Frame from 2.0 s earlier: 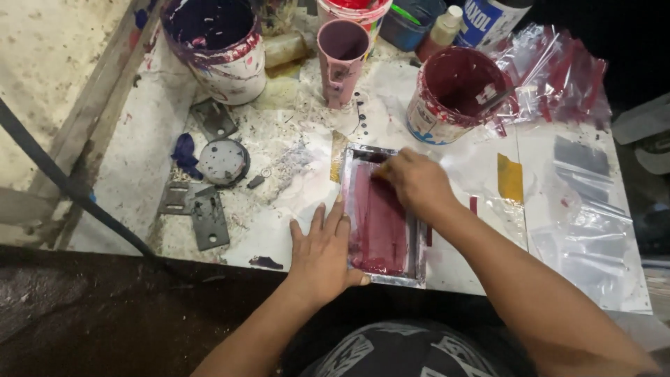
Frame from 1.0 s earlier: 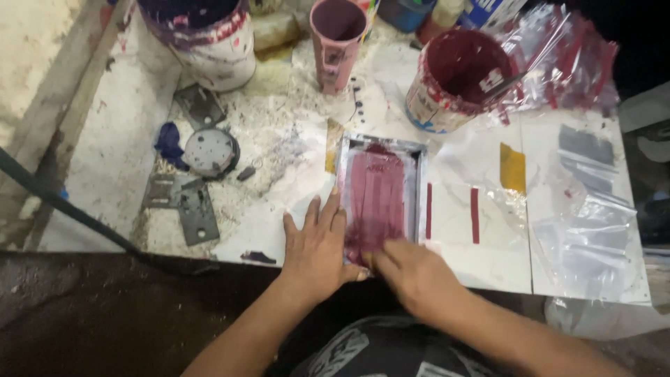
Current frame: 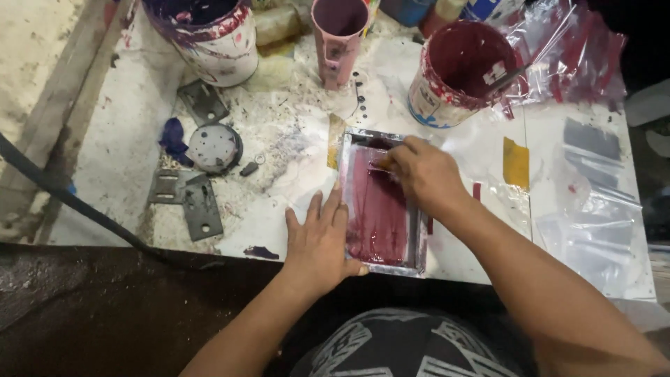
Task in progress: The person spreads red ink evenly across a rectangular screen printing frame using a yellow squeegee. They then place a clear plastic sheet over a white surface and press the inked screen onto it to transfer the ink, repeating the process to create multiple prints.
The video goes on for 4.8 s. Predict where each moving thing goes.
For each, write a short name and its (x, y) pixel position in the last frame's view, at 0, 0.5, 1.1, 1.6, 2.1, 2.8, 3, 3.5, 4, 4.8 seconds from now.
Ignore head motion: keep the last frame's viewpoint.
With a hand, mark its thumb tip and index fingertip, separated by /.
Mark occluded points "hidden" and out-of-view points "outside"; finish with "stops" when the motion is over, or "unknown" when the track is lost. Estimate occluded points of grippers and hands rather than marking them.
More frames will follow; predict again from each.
yellow squeegee: (383, 162) (375, 249) (381, 159) (382, 154) (381, 241) (382, 156) (384, 157) (379, 181) (375, 261) (379, 265)
left hand: (364, 271)/(343, 208) (366, 270)/(343, 208) (364, 270)/(342, 208) (365, 270)/(343, 209) (366, 272)/(343, 210) (366, 271)/(343, 208) (366, 270)/(343, 209) (365, 271)/(342, 209) (355, 248)/(343, 202) (345, 203)/(331, 193)
right hand: (387, 162)/(389, 161) (382, 251)/(386, 253) (384, 160)/(387, 159) (383, 154)/(390, 153) (393, 245)/(394, 243) (387, 158)/(389, 153) (386, 159)/(389, 156) (383, 183)/(385, 183) (379, 265)/(384, 270) (457, 285)/(454, 266)

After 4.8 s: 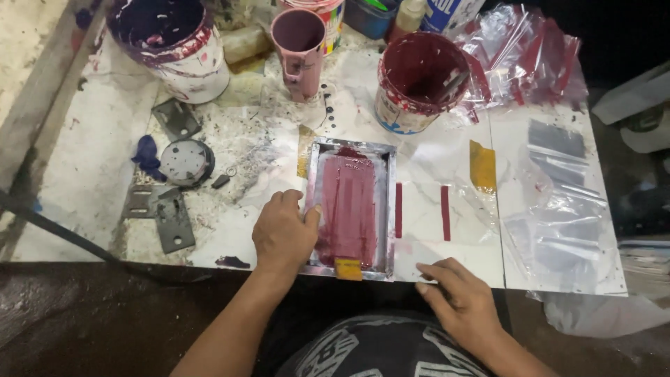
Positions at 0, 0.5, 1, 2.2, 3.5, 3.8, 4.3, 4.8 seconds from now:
screen printing frame: (349, 209) (349, 209) (349, 210) (231, 168) (229, 173) (233, 179) stops
clear plastic sheet with red stripes: (400, 210) (400, 210) (400, 210) (400, 210) (400, 210) (400, 210) (408, 208) (427, 202)
left hand: (313, 209)/(301, 200) (318, 204)/(299, 198) (316, 210)/(302, 210) (185, 166)/(173, 185) (185, 165)/(176, 169) (223, 164)/(189, 147) (318, 186)/(316, 183) (314, 191)/(325, 194)
right hand: (421, 286)/(419, 267) (462, 252)/(462, 235) (480, 241)/(480, 234) (479, 243)/(480, 233) (480, 241)/(482, 232) (495, 243)/(497, 242) (488, 203)/(488, 196) (516, 208)/(510, 204)

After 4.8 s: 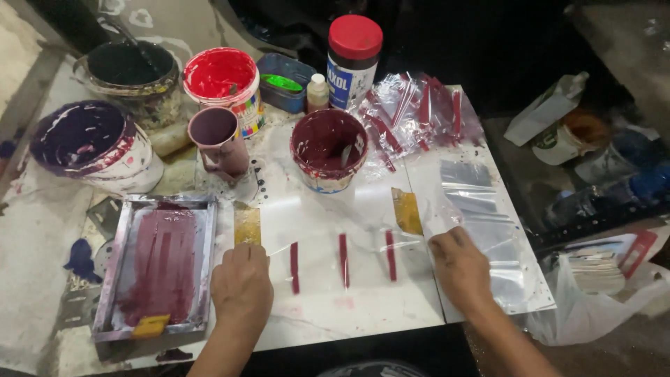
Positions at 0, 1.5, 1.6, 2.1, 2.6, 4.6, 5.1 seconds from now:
clear plastic sheet with red stripes: (344, 260) (409, 97) (409, 98) (420, 110) stops
clear plastic sheet: hidden hidden hidden hidden (484, 260) (489, 245) (488, 254)
left hand: (246, 265)/(257, 266) (331, 92)/(337, 95) (332, 90)/(335, 91) (329, 60)/(317, 50) (446, 276)/(450, 260) (475, 278)/(475, 285) (472, 267)/(472, 265)
right hand: (435, 246)/(431, 242) (463, 68)/(459, 68) (466, 66)/(470, 53) (539, 183)/(541, 167) (511, 287)/(529, 271) unknown

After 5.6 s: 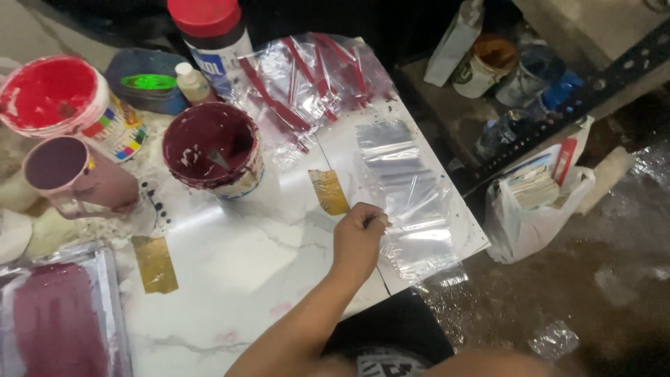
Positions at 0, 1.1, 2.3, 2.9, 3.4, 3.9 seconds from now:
clear plastic sheet: (415, 218) (415, 231) (346, 235) (267, 268) (266, 273) (264, 280)
left hand: (382, 219)/(386, 218) (408, 181)/(411, 186) (253, 223)/(246, 224) (163, 324)/(151, 299) (163, 323)/(169, 304) (160, 329)/(157, 308)

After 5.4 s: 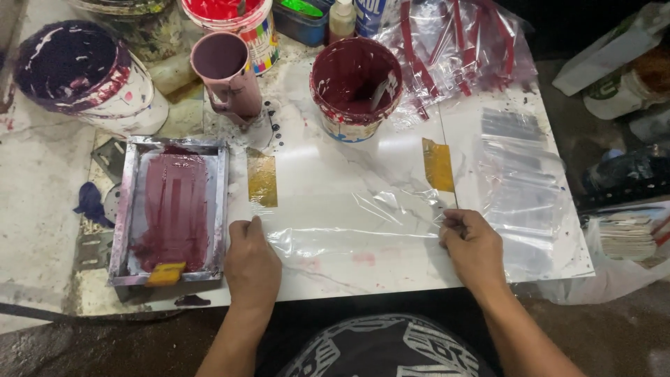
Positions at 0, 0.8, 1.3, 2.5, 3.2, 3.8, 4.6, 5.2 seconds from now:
clear plastic sheet: (351, 225) (354, 225) (348, 226) (352, 216) (330, 228) stops
left hand: (256, 240)/(255, 223) (291, 239)/(290, 217) (352, 283)/(339, 254) (330, 250)/(305, 219) (336, 253)/(310, 214) (337, 250)/(303, 211) (314, 250)/(280, 219) (108, 232)/(104, 230)
right hand: (448, 233)/(448, 217) (448, 231)/(455, 214) (419, 247)/(419, 228) (408, 236)/(423, 204) (409, 233)/(424, 200) (410, 231)/(431, 195) (417, 233)/(428, 204) (383, 241)/(379, 225)

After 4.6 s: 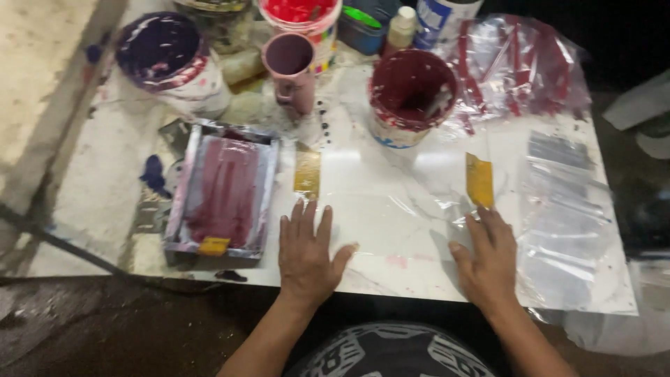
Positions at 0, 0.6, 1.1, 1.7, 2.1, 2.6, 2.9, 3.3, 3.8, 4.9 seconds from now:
screen printing frame: (224, 190) (226, 191) (227, 190) (288, 210) (402, 228) (438, 219) (436, 217) (430, 210) (435, 208) (409, 215)
left hand: (354, 244)/(326, 209) (172, 200)/(166, 198) (187, 207)/(178, 217) (234, 230)/(222, 237) (358, 244)/(347, 250) (393, 236)/(382, 246) (393, 234)/(380, 247) (388, 226)/(375, 230) (392, 226)/(381, 240) (372, 238)/(358, 237)
right hand: (453, 243)/(469, 216) (420, 246)/(419, 228) (407, 251)/(407, 231) (414, 269)/(412, 249) (479, 291)/(472, 280) (500, 298)/(493, 280) (493, 296)/(490, 275) (485, 290)/(485, 263) (490, 292)/(492, 267) (468, 284)/(471, 261)

